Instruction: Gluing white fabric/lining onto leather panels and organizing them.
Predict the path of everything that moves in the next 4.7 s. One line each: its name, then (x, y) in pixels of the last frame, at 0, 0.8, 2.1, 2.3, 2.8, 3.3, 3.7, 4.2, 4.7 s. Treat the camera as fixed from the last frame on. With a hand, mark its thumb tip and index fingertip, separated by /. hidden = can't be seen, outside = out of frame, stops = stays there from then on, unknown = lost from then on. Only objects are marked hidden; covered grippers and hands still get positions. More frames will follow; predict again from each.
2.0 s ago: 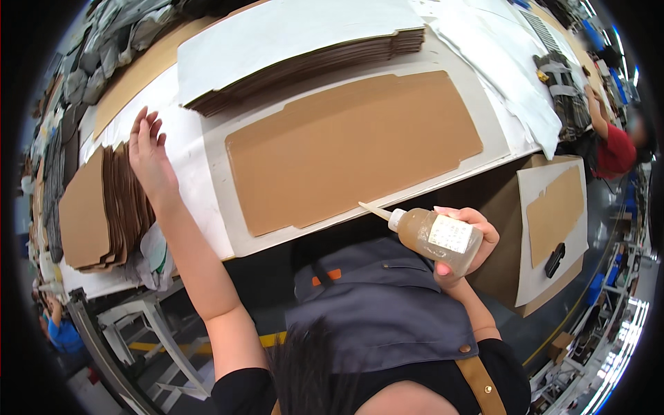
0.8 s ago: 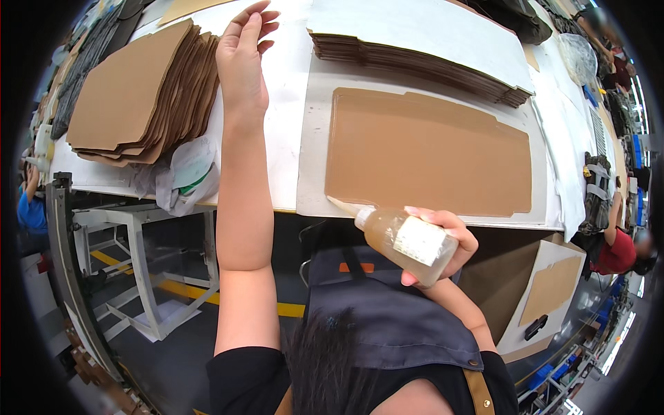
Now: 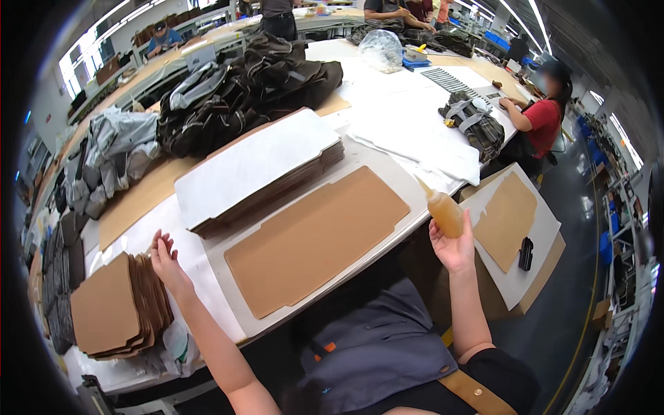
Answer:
glue squeeze bottle: (444, 213) (447, 191) (419, 170) stops
left hand: (158, 240)/(159, 230) (161, 238)/(161, 229) (305, 118)/(310, 118) (375, 139)/(376, 134) (375, 142)/(378, 135) (383, 138)/(375, 139) (384, 136)/(375, 141) (383, 138)/(378, 140) (379, 137)/(375, 142)
right hand: (465, 211)/(445, 209) (457, 195)/(454, 190) (393, 149)/(395, 149) (390, 148)/(394, 149) (394, 144)/(398, 146) (402, 145)/(402, 147) stops

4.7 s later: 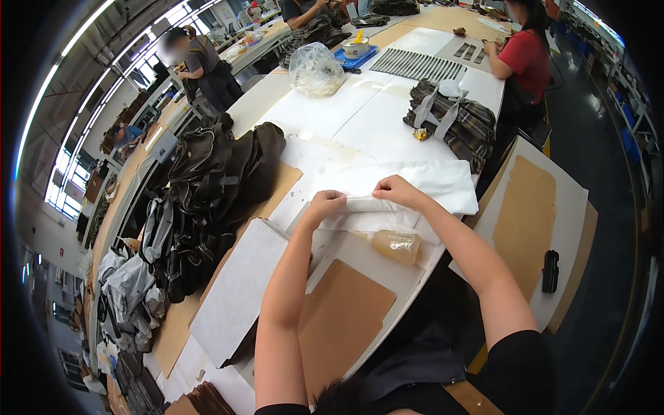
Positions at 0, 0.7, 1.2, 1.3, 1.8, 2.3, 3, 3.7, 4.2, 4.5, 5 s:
white lining sheet: (396, 184) (398, 182) (405, 183) (402, 181) (400, 170) (399, 165) (602, 202) (357, 158) (332, 154) (334, 120) (387, 186)
left hand: (346, 197)/(346, 200) (346, 192)/(345, 194) (354, 185)/(347, 170) (352, 190)/(332, 166) (368, 207)/(339, 176) unknown
right hand: (374, 195)/(376, 198) (368, 197)/(376, 196) (352, 183)/(359, 177) (361, 170)/(361, 171) (421, 150)/(403, 149) (418, 148)/(401, 148) (646, 202)/(642, 187) (330, 203)/(325, 179) (379, 165)/(374, 147) (418, 119)/(411, 111) (457, 197)/(454, 194)

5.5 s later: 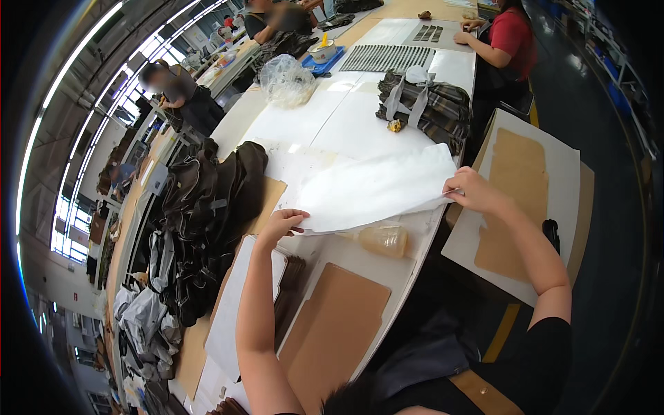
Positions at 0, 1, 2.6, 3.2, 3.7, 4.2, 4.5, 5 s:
white lining sheet: (373, 191) (373, 184) (379, 195) (375, 182) (370, 182) (372, 182) (373, 186) (368, 178)
left hand: (300, 215)/(307, 213) (302, 207)/(304, 212) (328, 185)/(324, 179) (306, 189)/(308, 186) (286, 200)/(292, 197) (305, 189)/(301, 186) (306, 193)/(300, 190) (292, 184)/(290, 178)
right hand: (452, 191)/(449, 188) (448, 189)/(448, 187) (432, 166)/(431, 161) (446, 163)/(446, 161) (458, 173)/(456, 168) (442, 166)/(442, 156) (440, 169)/(442, 159) (443, 163)/(444, 154)

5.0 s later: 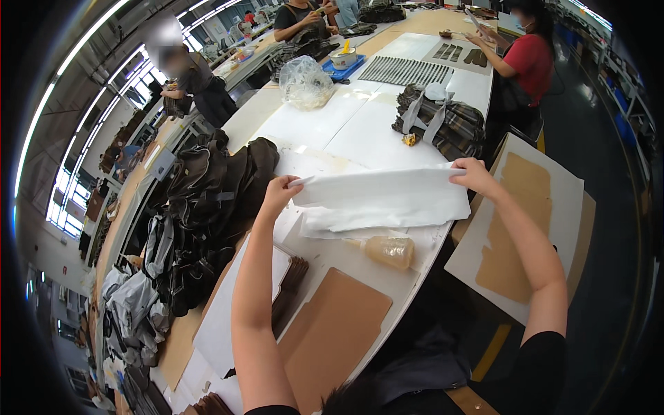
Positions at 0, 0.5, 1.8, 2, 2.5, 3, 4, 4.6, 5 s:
white lining sheet: (378, 189) (344, 141) (337, 146) (321, 160) (342, 196) (293, 172) (269, 174) (370, 189) (380, 191)
left hand: (302, 186)/(299, 181) (214, 124)/(221, 123) (226, 84)/(221, 92) (307, 65)/(296, 61) (304, 103)/(282, 85) (241, 67)/(231, 68) (153, 126)/(160, 129) (288, 198)/(287, 196) (348, 205)/(341, 184)
right hand: (451, 181)/(453, 173) (465, 155)/(466, 147) (443, 185)/(446, 175) (397, 194)/(403, 144) (312, 132)/(310, 122) (337, 190)/(338, 189) (382, 195)/(382, 195) (434, 169)/(437, 164) (441, 177)/(451, 157)

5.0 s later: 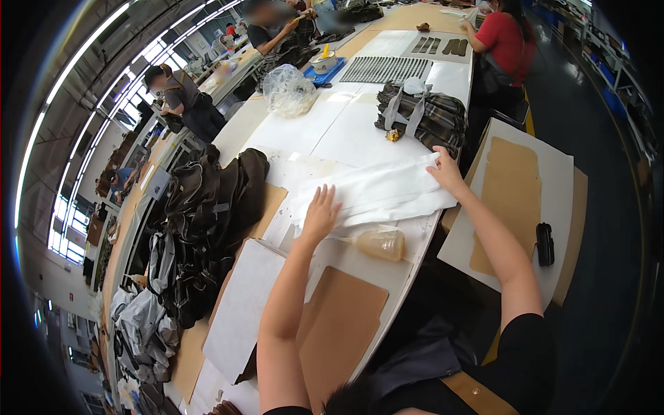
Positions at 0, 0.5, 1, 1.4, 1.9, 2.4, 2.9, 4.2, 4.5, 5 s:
left hand: (339, 205)/(329, 186) (353, 211)/(341, 189) (342, 208)/(338, 190) (326, 197)/(327, 188) (290, 210)/(285, 210) (294, 204)/(294, 207) (297, 205)/(298, 206) (296, 203)/(292, 204) (294, 196)/(294, 197) (293, 196)/(296, 198)
right hand: (427, 169)/(434, 148) (366, 196)/(361, 173) (404, 195)/(402, 164) (426, 174)/(426, 161) (422, 174)/(426, 165) (427, 166)/(429, 169) (427, 161)/(430, 167) stops

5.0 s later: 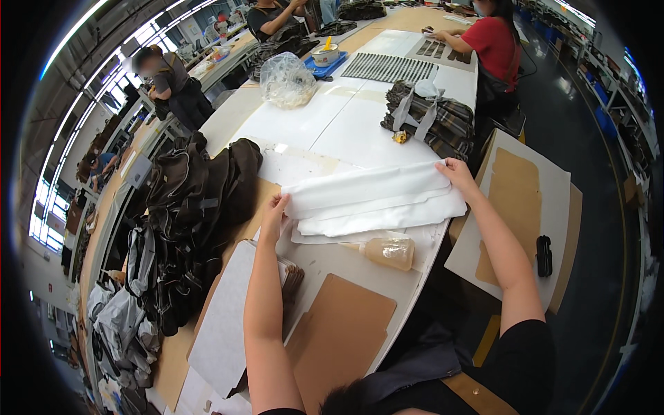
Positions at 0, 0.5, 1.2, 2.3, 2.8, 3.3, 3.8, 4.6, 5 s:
white lining sheet: (363, 190) (365, 186) (227, 200) (158, 307) (218, 320) (221, 357) stops
left hand: (288, 193)/(290, 196) (292, 193)/(292, 193) (183, 95)/(176, 74) (65, 280)/(68, 265) (161, 345)/(165, 343) (240, 336)/(238, 327) (277, 349)/(264, 345) (278, 350)/(269, 356) (277, 353)/(267, 358)
right hand: (436, 165)/(436, 168) (435, 171)/(434, 166) (448, 148)/(442, 147) (288, 259)/(294, 264) (272, 264)/(278, 263) (267, 256)/(289, 295) (280, 274)/(301, 317) (283, 288)/(303, 323) (282, 292)/(303, 321)

